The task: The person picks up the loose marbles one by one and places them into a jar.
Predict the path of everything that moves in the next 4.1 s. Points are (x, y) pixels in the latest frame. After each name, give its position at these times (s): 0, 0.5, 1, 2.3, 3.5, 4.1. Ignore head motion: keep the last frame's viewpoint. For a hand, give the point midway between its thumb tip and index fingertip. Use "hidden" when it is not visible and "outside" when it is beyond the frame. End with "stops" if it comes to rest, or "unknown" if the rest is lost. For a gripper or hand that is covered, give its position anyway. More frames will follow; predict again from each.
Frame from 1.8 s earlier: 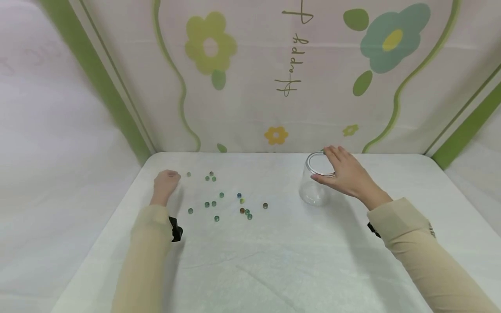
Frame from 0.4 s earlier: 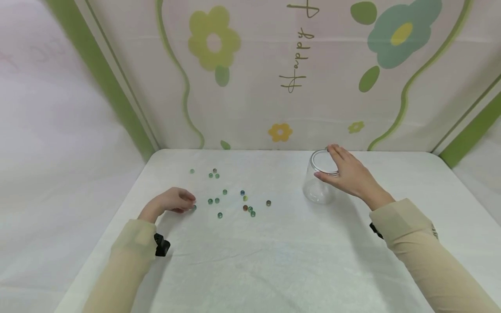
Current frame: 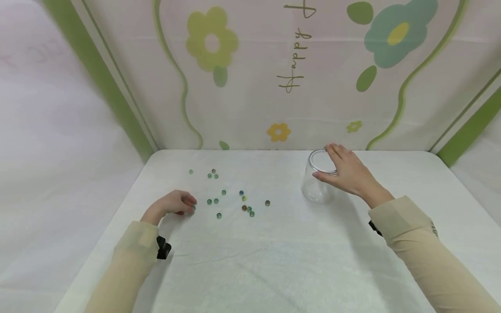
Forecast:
green glass marble: (193, 207) (196, 206) (207, 190) (281, 164) (314, 159) hidden
left hand: (193, 210) (196, 205) (207, 189) (281, 163) (316, 155) unknown

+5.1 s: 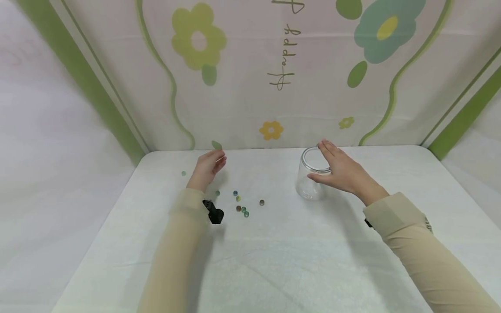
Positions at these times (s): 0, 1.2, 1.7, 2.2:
left hand: (221, 151) (175, 167) (180, 172) (180, 169)

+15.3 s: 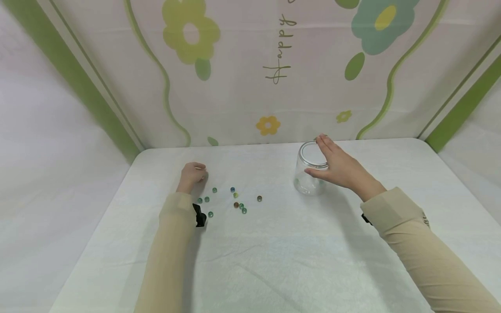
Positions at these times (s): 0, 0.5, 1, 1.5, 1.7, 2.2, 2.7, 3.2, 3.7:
green glass marble: (205, 173) (206, 172) (218, 163) (242, 156) (252, 152) (277, 147) (302, 150) (306, 150) hidden
left hand: (203, 170) (203, 170) (215, 160) (239, 152) (250, 149) (277, 143) (303, 146) (307, 146) unknown

